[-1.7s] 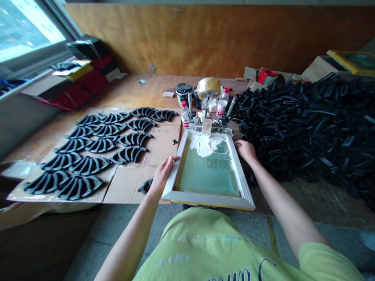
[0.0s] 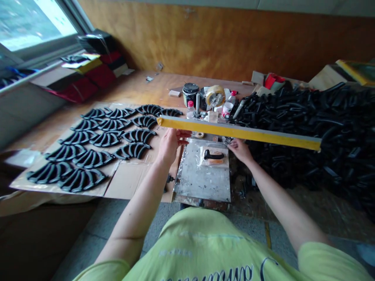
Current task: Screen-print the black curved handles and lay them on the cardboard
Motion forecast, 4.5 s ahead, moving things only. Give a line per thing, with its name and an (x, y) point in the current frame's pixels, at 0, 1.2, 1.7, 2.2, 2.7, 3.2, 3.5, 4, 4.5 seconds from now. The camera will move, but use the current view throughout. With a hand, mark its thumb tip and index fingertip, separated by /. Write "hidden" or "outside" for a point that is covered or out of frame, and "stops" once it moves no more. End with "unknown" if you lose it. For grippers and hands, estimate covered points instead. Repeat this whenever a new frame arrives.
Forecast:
screen-printing frame with green mesh: (226, 130) (227, 130) (227, 130) (213, 167) (209, 170) (209, 170) (210, 170) (230, 129) (225, 130)
small wooden squeegee: (213, 117) (213, 117) (213, 117) (213, 117) (210, 144) (212, 157) (212, 132) (217, 117) (217, 117)
black curved handle: (214, 155) (145, 188) (142, 188) (139, 188) stops
black curved handle: hidden (262, 156) (215, 155) hidden hidden hidden hidden (213, 156) (173, 172)
left hand: (176, 123)/(185, 124) (147, 184)/(144, 193) (170, 127)/(174, 132) (177, 152)/(184, 155) (185, 168)/(184, 163) (184, 167)/(183, 163) (178, 159)/(181, 156) (173, 124)/(183, 123) (177, 173)/(181, 179)
right hand: (231, 145)/(231, 142) (255, 153)/(258, 155) (219, 157)/(217, 148) (238, 147)/(236, 144) (210, 146)/(209, 147) (214, 157)/(211, 158) (213, 136)/(207, 122) (223, 154)/(225, 147) (184, 185)/(183, 183)

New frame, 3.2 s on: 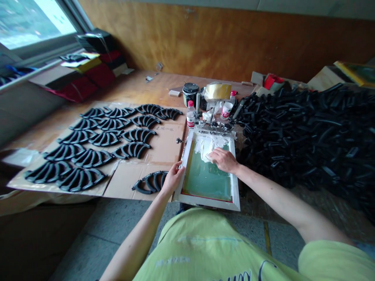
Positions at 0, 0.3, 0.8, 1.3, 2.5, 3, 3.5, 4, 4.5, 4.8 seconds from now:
screen-printing frame with green mesh: (209, 169) (210, 169) (230, 128) (225, 130) stops
small wooden squeegee: (212, 157) (213, 132) (222, 118) stops
fan-shaped bunch of black handles: (153, 182) (153, 182) (153, 182) (153, 182) (140, 181) (138, 179) (117, 168) (124, 169) stops
black curved handle: (144, 186) (144, 186) (144, 186) (144, 186) (132, 185) (128, 184) (106, 171) (116, 169) (114, 172) (114, 172)
black curved handle: (139, 188) (139, 188) (139, 188) (139, 188) (123, 188) (121, 188) (98, 174) (110, 170) (108, 175) (108, 175)
black curved handle: hidden hidden (213, 156) (172, 171) (154, 174) (153, 173) (132, 167) (138, 167) stops
black curved handle: hidden hidden hidden hidden hidden hidden hidden (253, 172) (223, 156) (213, 155)
left hand: (184, 167)/(183, 162) (178, 158)/(181, 156) (173, 124)/(183, 123) (177, 172)/(181, 179) (136, 187)/(135, 189) (157, 185)/(151, 180) (131, 174)/(124, 172) (151, 172)/(144, 167) (179, 159)/(176, 153) (178, 136)/(177, 133)
right hand: (214, 156)/(211, 158) (213, 135)/(207, 122) (223, 153)/(225, 147) (184, 184)/(183, 183) (156, 186)/(160, 180) (153, 186)/(161, 181) (159, 187)/(158, 183) (251, 173)/(252, 173) (226, 160)/(223, 157) (214, 158)/(209, 156)

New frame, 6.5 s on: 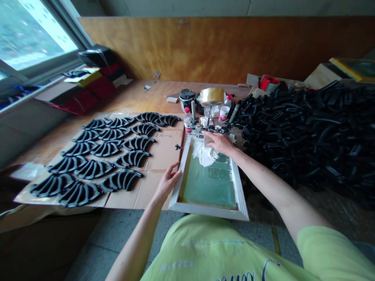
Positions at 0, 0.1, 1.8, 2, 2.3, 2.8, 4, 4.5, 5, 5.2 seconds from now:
screen-printing frame with green mesh: (208, 176) (210, 175) (218, 144) (210, 174) (208, 176) (209, 177) (222, 137) (222, 137) (212, 168) (208, 175)
small wooden squeegee: (209, 140) (211, 132) (211, 132) (211, 132) (208, 144) (206, 159) (212, 127) stops
black curved handle: hidden hidden hidden hidden hidden hidden (234, 168) (218, 161) hidden hidden
left hand: (182, 171)/(180, 164) (178, 163)/(181, 161) (165, 133)/(178, 137) (175, 159)/(181, 160) (184, 173)/(181, 166) (184, 173)/(182, 167) (172, 167)/(176, 178) (171, 159)/(170, 166) (172, 152)/(181, 152) (184, 170)/(181, 163)
right hand: (208, 145)/(203, 134) (214, 134)/(212, 123) unknown

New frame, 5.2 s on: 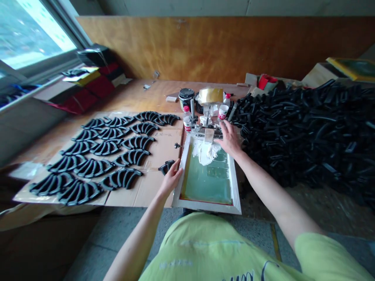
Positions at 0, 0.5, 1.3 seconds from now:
screen-printing frame with green mesh: (207, 173) (208, 174) (219, 147)
small wooden squeegee: (209, 136) (211, 157) (210, 126)
left hand: (183, 168)/(181, 161) (184, 170)/(182, 164) (169, 135)/(179, 136)
right hand: (220, 139)/(220, 129) (213, 159)/(210, 162) (235, 136)/(234, 135)

